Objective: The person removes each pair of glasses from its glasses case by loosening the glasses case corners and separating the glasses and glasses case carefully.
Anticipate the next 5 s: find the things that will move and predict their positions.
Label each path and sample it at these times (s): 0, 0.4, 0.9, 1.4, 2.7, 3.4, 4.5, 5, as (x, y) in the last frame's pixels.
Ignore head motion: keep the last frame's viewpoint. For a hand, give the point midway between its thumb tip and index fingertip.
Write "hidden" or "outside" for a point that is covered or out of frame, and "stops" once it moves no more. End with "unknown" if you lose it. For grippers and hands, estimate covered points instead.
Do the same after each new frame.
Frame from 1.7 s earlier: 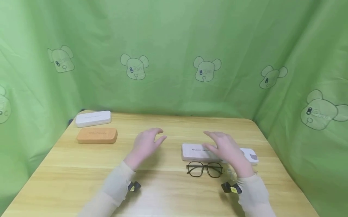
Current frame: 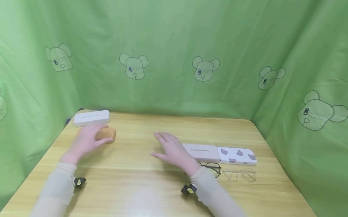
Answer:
orange glasses case: (99, 134) (99, 134) (99, 134) (99, 134) (96, 135) (96, 133) (103, 130) (111, 130)
left hand: (120, 132) (111, 131) (104, 131) (103, 132) (98, 133) (98, 132) (104, 130) (113, 130)
right hand: (161, 142) (149, 143) (135, 143) (123, 140) (117, 134) (119, 134) (128, 129) (137, 130)

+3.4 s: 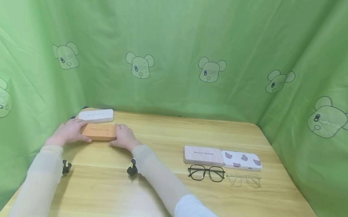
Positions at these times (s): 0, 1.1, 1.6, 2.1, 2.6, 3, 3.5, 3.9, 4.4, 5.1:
orange glasses case: (100, 132) (107, 129) (115, 130) (125, 130) (134, 133) (140, 137) (148, 140) (153, 143) (161, 146) (165, 151)
left hand: (102, 130) (108, 128) (117, 129) (126, 129) (134, 131) (140, 135) (148, 138) (153, 141) (159, 144) (162, 150)
right hand: (122, 133) (131, 128) (140, 130) (150, 131) (157, 134) (163, 137) (170, 141) (175, 144) (181, 147) (184, 151)

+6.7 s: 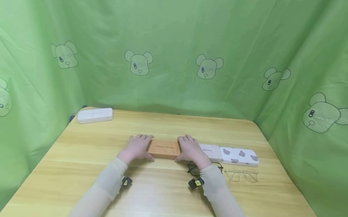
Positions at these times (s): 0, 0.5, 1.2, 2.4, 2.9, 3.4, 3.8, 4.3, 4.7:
right hand: (185, 149) (181, 144) (173, 147) (173, 147) (173, 145) (173, 143) stops

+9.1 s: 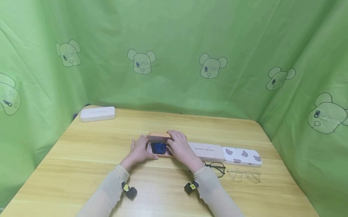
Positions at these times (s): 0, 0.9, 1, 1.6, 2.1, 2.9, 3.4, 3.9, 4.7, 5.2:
blue-lens sunglasses: (166, 148) (166, 147) (166, 147) (166, 148) (170, 152) (170, 162) (170, 164) stops
right hand: (176, 145) (176, 144) (176, 144) (177, 144) (180, 149) (179, 157) (178, 158) (178, 158) (180, 158) (180, 150)

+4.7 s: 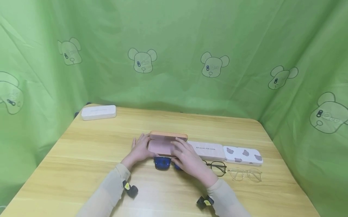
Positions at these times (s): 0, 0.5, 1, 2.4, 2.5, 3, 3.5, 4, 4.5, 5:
right hand: (181, 157) (181, 150) (181, 138) (179, 135) (179, 135) (178, 137) (179, 142) (178, 146) stops

